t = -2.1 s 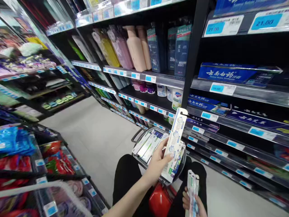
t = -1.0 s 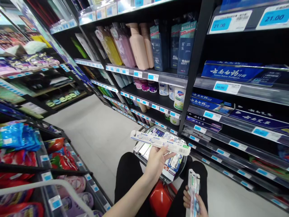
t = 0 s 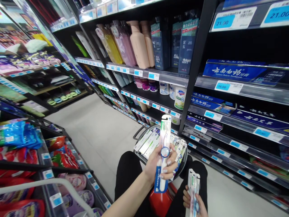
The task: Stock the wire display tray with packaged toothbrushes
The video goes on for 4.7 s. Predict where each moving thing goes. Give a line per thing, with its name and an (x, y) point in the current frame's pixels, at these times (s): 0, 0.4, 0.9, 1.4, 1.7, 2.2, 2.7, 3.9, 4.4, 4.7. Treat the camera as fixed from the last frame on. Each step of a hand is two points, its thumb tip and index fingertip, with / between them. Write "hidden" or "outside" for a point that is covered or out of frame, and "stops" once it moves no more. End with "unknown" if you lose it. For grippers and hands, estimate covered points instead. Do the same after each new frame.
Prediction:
white and blue toothbrush pack: (163, 154) (164, 155) (157, 138) (162, 144) stops
left hand: (164, 144)/(172, 150) (166, 144)/(173, 154) (156, 132)/(161, 137) (163, 146)/(162, 143) (163, 145)/(161, 144) (161, 147)/(161, 146) (162, 147)/(161, 144) (168, 153)/(173, 145) (168, 152)/(172, 145) (169, 149)/(171, 142)

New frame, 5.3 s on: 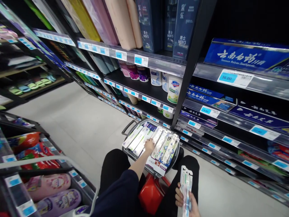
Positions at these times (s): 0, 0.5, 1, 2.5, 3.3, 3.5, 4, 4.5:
bunch of toothbrush packs: (185, 192) (185, 191) (178, 197) (184, 198) (187, 197) stops
slim white toothbrush pack with blue end: hidden hidden hidden (160, 175) (164, 147) stops
left hand: (153, 143)/(152, 140) (154, 142)/(153, 140) (170, 163)/(170, 161) (164, 166)/(165, 170) (165, 151)/(163, 146) (166, 150)/(163, 144) stops
right hand: (189, 192)/(179, 187) (189, 192)/(179, 187) (179, 186)/(176, 184) (188, 182)/(183, 181) (194, 184)/(186, 181) (195, 184)/(186, 181) (196, 184)/(186, 181) (194, 185)/(189, 181)

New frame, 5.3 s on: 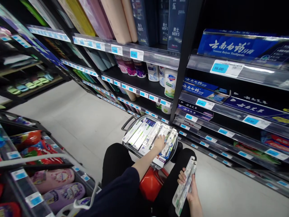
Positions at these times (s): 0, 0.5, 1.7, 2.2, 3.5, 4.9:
bunch of toothbrush packs: (184, 184) (177, 177) (183, 185) (184, 185) (184, 185) (187, 182)
toothbrush pack with blue ring: hidden (175, 177) (150, 141) (154, 138) (144, 136) (140, 136)
left hand: (166, 143)/(164, 136) (178, 178)/(178, 174) (149, 138)/(151, 140) (157, 139)/(156, 136) (147, 137)/(145, 133) (139, 134)/(138, 135)
right hand: (192, 174)/(183, 171) (178, 165)/(177, 165) (186, 170)/(183, 169) (186, 170)/(183, 169) (188, 169)/(184, 169) (189, 170)/(184, 169)

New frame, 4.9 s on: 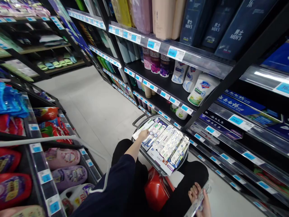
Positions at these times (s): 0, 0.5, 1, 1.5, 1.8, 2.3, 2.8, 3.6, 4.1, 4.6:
bunch of toothbrush packs: (199, 200) (198, 203) (198, 203) (197, 204) (197, 204) (198, 203) (200, 200) (201, 200) (194, 200) (169, 164)
white toothbrush pack: hidden hidden hidden (171, 145) (171, 145) (167, 141) (145, 128) stops
left hand: (150, 133)/(148, 133) (152, 135)/(152, 131) (154, 141)/(155, 132) (155, 139)/(156, 130) (173, 153)/(170, 150) (164, 145)/(165, 144) (143, 130)/(143, 131) (147, 131)/(145, 132) (153, 134)/(153, 132) (167, 168)/(165, 168)
right hand: (203, 188)/(195, 184) (204, 189)/(196, 184) (204, 189)/(196, 184) (204, 189)/(196, 184) (204, 188)/(196, 184) (205, 190)/(196, 185) (204, 189)/(195, 184) (205, 189)/(196, 184) (200, 185)/(193, 183) (186, 174)/(186, 170)

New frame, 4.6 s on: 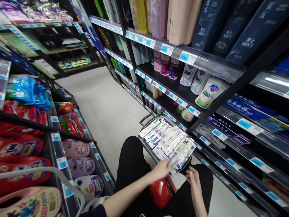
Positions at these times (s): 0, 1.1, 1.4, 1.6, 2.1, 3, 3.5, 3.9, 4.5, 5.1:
white toothbrush pack with hook: hidden (160, 131) (162, 131) (166, 124) (180, 184) (159, 131) (161, 132) (161, 132) (159, 133) hidden
left hand: (173, 165)/(170, 165) (162, 135)/(159, 130) (162, 132)/(160, 129) (163, 129)/(164, 125) (173, 158)/(185, 159) (162, 131)/(161, 128) (163, 132)/(162, 129) (163, 133)/(161, 129) (177, 147)/(174, 140) (174, 145)/(176, 142)
right hand: (191, 173)/(190, 169) (195, 187)/(200, 183) (195, 188)/(200, 183) (196, 186)/(201, 184) (178, 182)/(176, 176) (190, 189)/(193, 184) (190, 186)/(192, 182) stops

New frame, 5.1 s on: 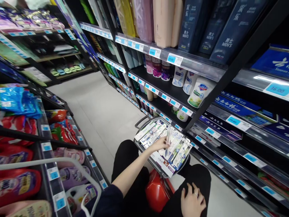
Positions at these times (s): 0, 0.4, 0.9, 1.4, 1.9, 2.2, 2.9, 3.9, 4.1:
white toothbrush pack with blue diagrams: (168, 140) (170, 177) (176, 185) (152, 137) (153, 130) stops
left hand: (169, 147)/(171, 143) (179, 180)/(181, 176) (174, 172)/(181, 161) (157, 138)/(154, 138) (157, 130)/(154, 129) stops
right hand: (186, 187)/(187, 184) (203, 174)/(189, 169) (196, 170)/(194, 169) (182, 171)/(187, 164) (188, 181)/(193, 178) (188, 182)/(193, 179) stops

